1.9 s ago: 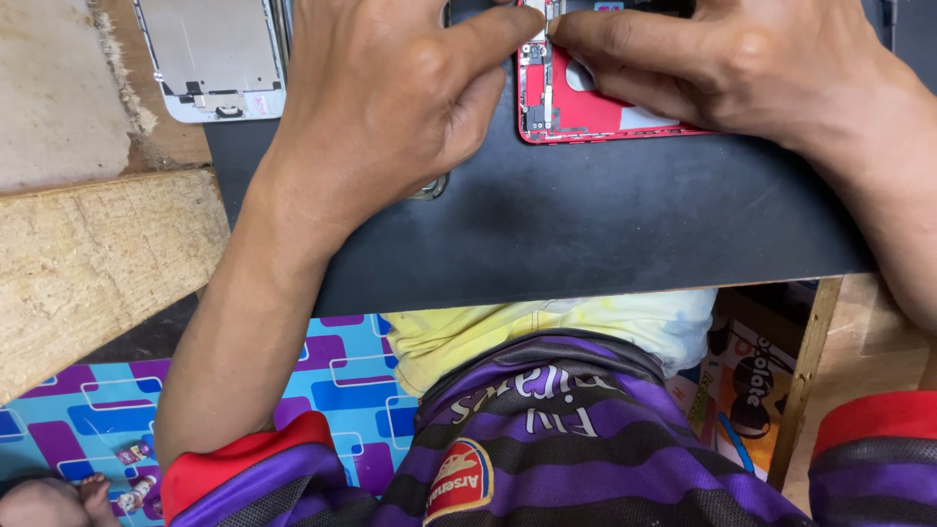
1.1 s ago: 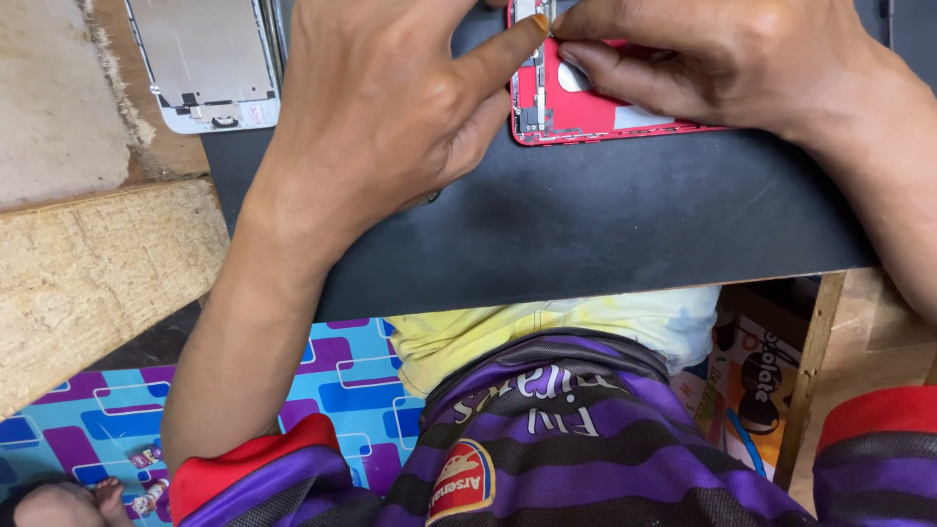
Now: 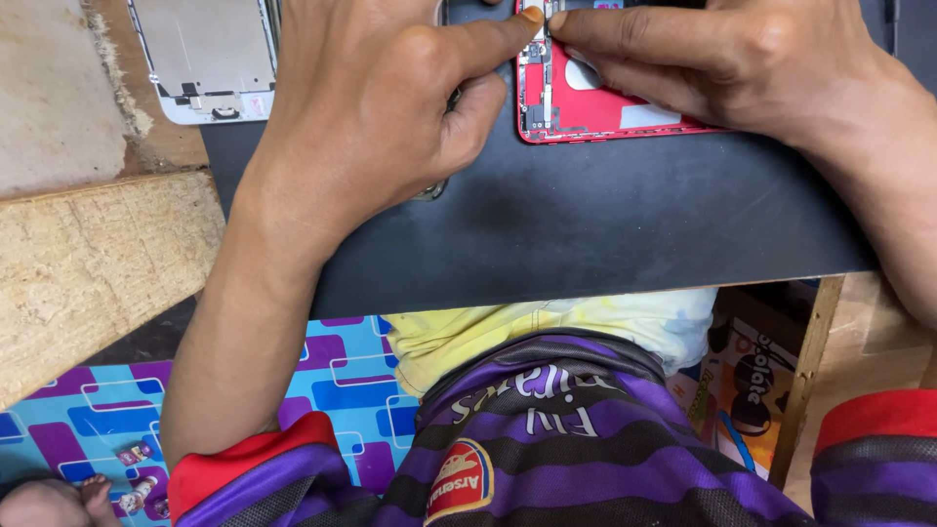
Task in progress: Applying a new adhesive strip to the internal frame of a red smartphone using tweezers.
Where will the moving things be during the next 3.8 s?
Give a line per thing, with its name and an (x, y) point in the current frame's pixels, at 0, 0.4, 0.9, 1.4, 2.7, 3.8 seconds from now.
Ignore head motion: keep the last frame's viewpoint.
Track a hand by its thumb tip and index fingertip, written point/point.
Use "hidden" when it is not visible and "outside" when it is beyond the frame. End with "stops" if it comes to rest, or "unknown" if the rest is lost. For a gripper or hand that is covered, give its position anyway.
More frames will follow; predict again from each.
left hand: (490, 62)/(528, 17) (489, 63)/(527, 12) (474, 50)/(523, 8) (485, 62)/(523, 28) (482, 35)/outside (511, 43)/(527, 21)
right hand: (606, 56)/(582, 31) (610, 50)/(580, 25) (599, 40)/(574, 13) (599, 50)/(563, 22) (584, 41)/(576, 2) (574, 27)/(576, 2)

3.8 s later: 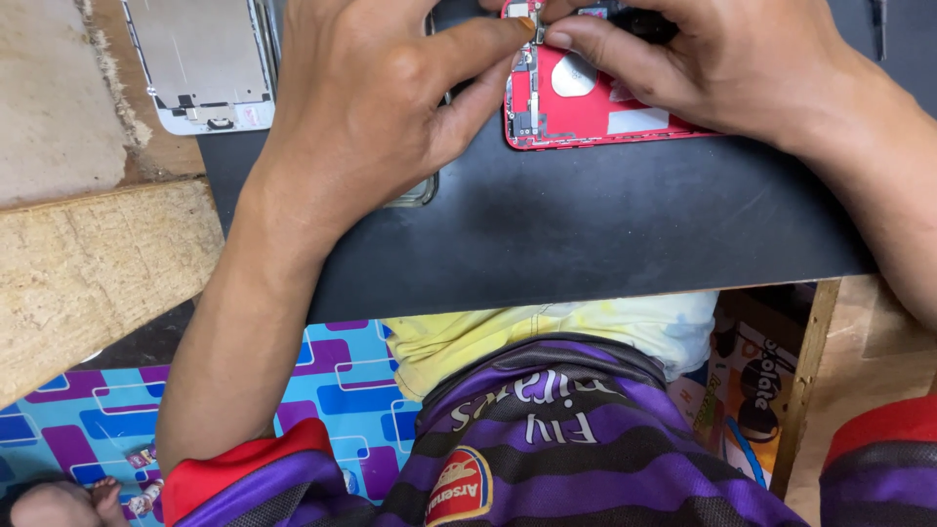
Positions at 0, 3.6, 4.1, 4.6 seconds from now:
left hand: (507, 50)/(523, 28) (513, 35)/(502, 22) (513, 30)/(524, 12) (517, 33)/(529, 7)
right hand: (571, 34)/(574, 10) (575, 42)/(593, 22) (603, 56)/(579, 29) (614, 56)/(572, 23)

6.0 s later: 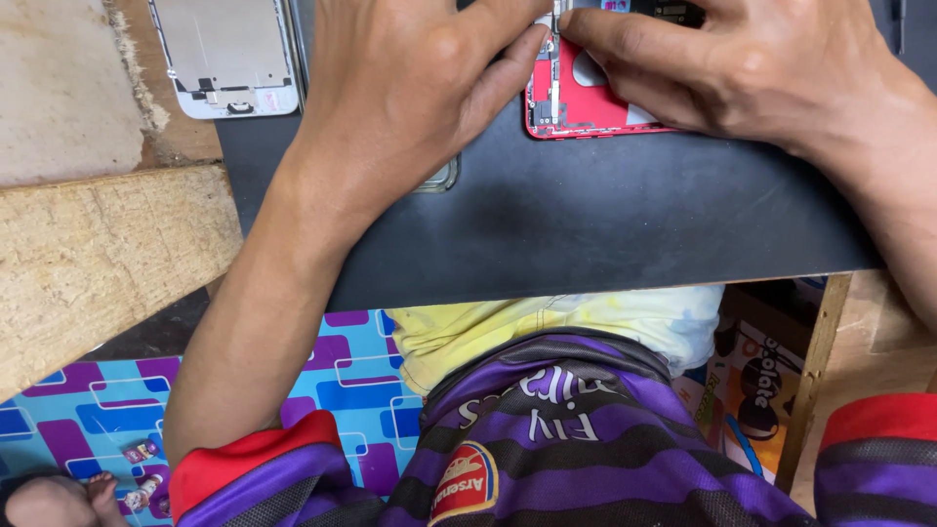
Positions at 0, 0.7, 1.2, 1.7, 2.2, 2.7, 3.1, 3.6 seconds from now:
left hand: (533, 28)/outside (531, 26)/outside (534, 26)/outside (534, 27)/outside (540, 41)/(541, 2) (547, 45)/(532, 19) (550, 52)/(527, 28) (563, 83)/(529, 5)
right hand: (626, 51)/(583, 15) (625, 46)/(584, 28) (619, 56)/(578, 28) (619, 63)/(578, 24) (614, 58)/(576, 16) (612, 57)/(573, 4) (606, 52)/(577, 11) (605, 55)/(569, 2)

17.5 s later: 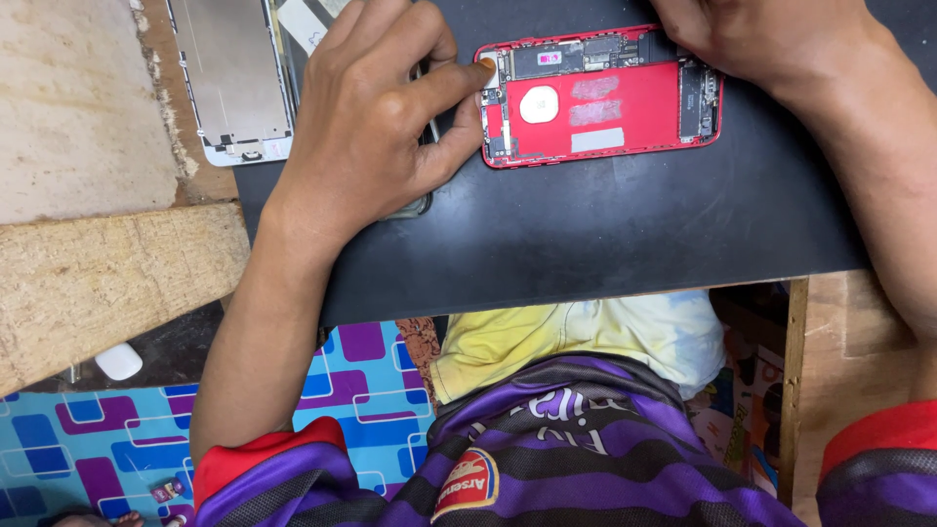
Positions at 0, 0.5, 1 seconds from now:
left hand: (483, 88)/(476, 74) (481, 95)/(474, 76) (469, 100)/(466, 82)

